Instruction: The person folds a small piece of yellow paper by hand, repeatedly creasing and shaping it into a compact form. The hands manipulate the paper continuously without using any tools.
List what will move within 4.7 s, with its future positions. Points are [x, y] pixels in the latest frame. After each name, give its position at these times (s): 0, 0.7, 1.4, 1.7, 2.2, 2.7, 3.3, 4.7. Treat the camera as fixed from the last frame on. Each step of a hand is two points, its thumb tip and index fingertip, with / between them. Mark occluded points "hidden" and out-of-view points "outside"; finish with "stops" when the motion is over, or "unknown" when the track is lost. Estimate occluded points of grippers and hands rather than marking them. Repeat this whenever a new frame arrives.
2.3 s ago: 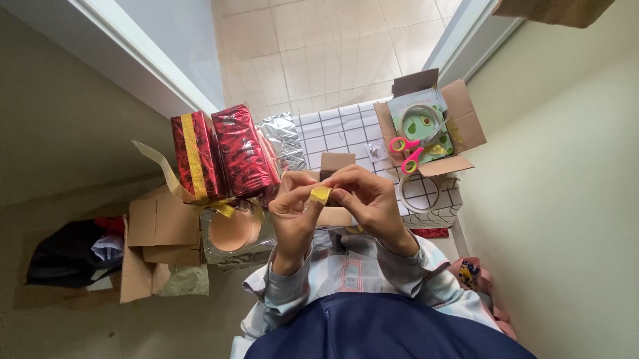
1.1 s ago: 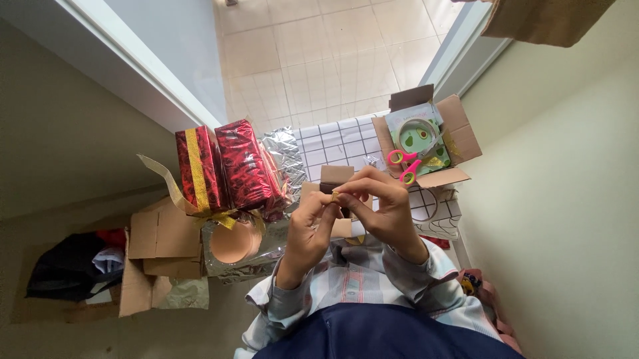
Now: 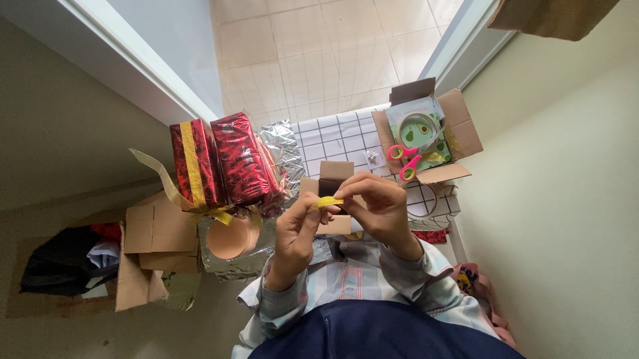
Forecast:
short strip of gold-yellow ribbon: [329, 201] [314, 209] [319, 204] [318, 201] [320, 202] [321, 205] [322, 197] [342, 200]
left hand: [318, 207]/[336, 213] [303, 204]/[315, 225] [328, 207]/[337, 209] [318, 207]/[329, 209] [318, 199]/[318, 189] [318, 203]/[302, 181] [312, 208]/[284, 172] [344, 208]/[345, 204]
right hand: [336, 200]/[336, 196] [335, 213]/[325, 229] [337, 201]/[329, 212] [331, 205]/[327, 215] [335, 209]/[327, 219] [335, 206]/[333, 209] [342, 198]/[342, 198] [343, 191]/[342, 187]

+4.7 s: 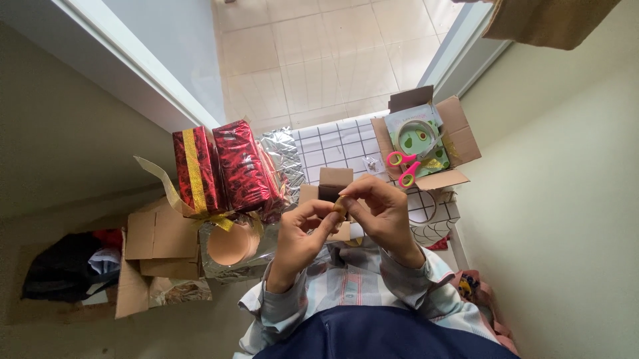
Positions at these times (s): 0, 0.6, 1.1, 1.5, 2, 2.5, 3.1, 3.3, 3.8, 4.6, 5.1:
short strip of gold-yellow ribbon: [340, 206] [343, 206] [347, 216] [331, 200] [325, 207] [321, 217] [329, 215] [328, 221] [330, 227] [318, 210] [317, 212]
left hand: [343, 214]/[344, 210] [341, 211]/[351, 217] [352, 223]/[358, 234] [311, 196]/[329, 193] [326, 210]/[340, 205] [304, 216]/[321, 221] [328, 221]/[340, 212] [325, 226]/[342, 226] [314, 229]/[319, 248] [317, 216]/[330, 212] [306, 217]/[322, 221]
right hand: [342, 198]/[340, 194] [346, 195]/[349, 192] [352, 196]/[354, 197] [341, 203]/[340, 202] [341, 207]/[332, 226] [341, 222]/[332, 226] [338, 214]/[336, 224] [340, 228]/[337, 230] [348, 223]/[345, 222] [328, 211]/[322, 219] [338, 214]/[328, 219]

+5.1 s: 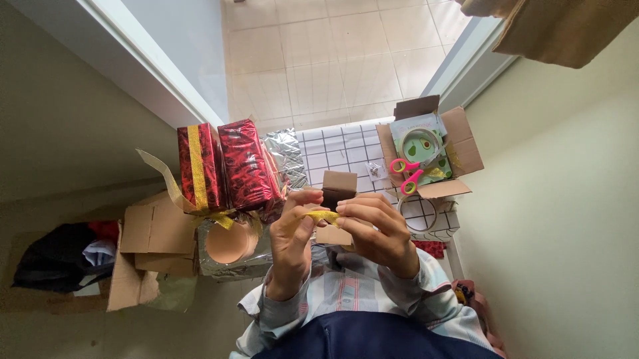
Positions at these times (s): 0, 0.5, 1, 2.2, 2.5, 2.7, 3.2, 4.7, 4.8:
short strip of gold-yellow ribbon: [323, 215] [319, 213] [344, 220] [345, 212] [344, 211] [343, 210] [342, 208] [320, 209] [320, 209]
left hand: [311, 220]/[326, 224] [262, 202]/[330, 215] [336, 219]/[345, 229] [342, 217]/[343, 210] [339, 214]/[342, 214] [338, 215]/[342, 211] [337, 216]/[341, 212] [316, 212]/[326, 211] [317, 212]/[325, 211]
right hand: [344, 218]/[334, 223] [358, 213]/[346, 221] [348, 213]/[344, 220] [351, 202]/[349, 200] [348, 205]/[349, 200] [348, 203]/[351, 200] [348, 214]/[340, 196] [332, 213]/[329, 213] [333, 213]/[327, 214]

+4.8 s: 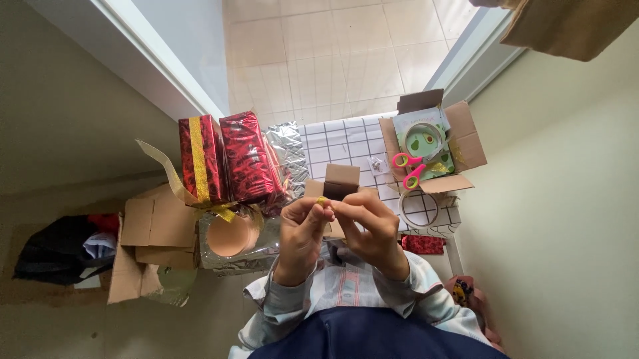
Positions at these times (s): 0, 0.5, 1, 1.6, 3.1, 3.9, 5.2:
short strip of gold-yellow ribbon: [323, 201] [323, 206] [325, 209] [325, 219] [334, 217] [326, 212] [324, 216]
left hand: [319, 204]/[328, 204] [327, 210]/[330, 213] [331, 216]/[320, 217] [339, 222]/[326, 214] [334, 222]/[319, 218] [330, 219]/[322, 202] [310, 201]/[305, 190]
right hand: [336, 205]/[330, 206] [342, 210]/[327, 214] [336, 207]/[330, 212] [334, 215]/[325, 218] [335, 218]/[332, 214] [342, 214]/[341, 202] [332, 214]/[333, 203]

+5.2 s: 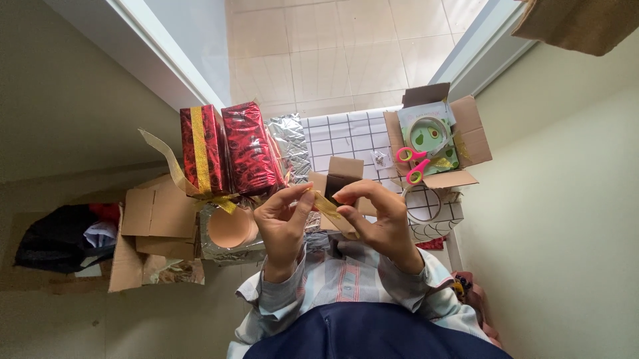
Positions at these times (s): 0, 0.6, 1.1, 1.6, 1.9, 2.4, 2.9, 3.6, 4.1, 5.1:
short strip of gold-yellow ribbon: [327, 208] [324, 197] [343, 210] [342, 200] [343, 200] [343, 198] [340, 202] [338, 207] [343, 209] [338, 221]
left hand: [314, 193]/[309, 183] [328, 200]/[327, 193] [348, 205]/[342, 201] [342, 203]/[341, 199] [343, 206]/[340, 200] [342, 204]/[336, 197] [335, 201]/[335, 202] stops
right hand: [336, 207]/[337, 196] [327, 211]/[330, 211] [340, 194]/[341, 197] [344, 196]/[347, 185] [342, 195]/[345, 194] [337, 196]/[340, 200] [340, 206]/[345, 211] [340, 202]/[344, 212] [343, 194]/[342, 197] [339, 208]/[339, 202]

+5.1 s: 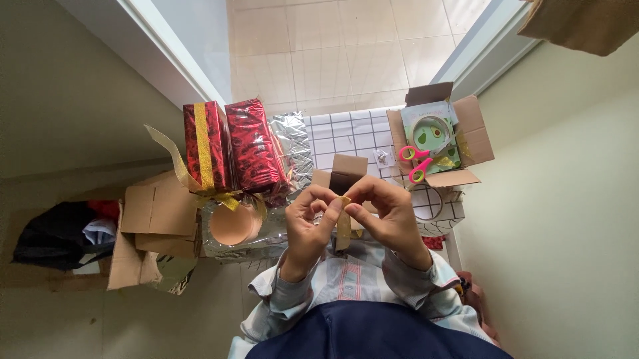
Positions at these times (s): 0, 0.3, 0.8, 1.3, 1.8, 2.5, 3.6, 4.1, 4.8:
short strip of gold-yellow ribbon: [343, 217] [342, 218] [353, 201] [349, 201] [343, 208] [357, 204] [359, 199] [352, 200] [355, 196]
left hand: [342, 200]/[342, 200] [339, 199]/[341, 203] [357, 207]/[353, 201] [353, 209]/[349, 206] [349, 206]/[346, 205] [357, 210]/[353, 209] [359, 214]/[355, 210] [355, 206]/[352, 205] [353, 202]/[355, 198]
right hand: [345, 205]/[345, 199] [346, 198]/[345, 202] [357, 184]/[356, 187] [356, 180]/[357, 182] [350, 202]/[345, 187] [361, 187]/[365, 197] [362, 192]/[365, 201] [359, 197]/[360, 201] [361, 189]/[360, 195]

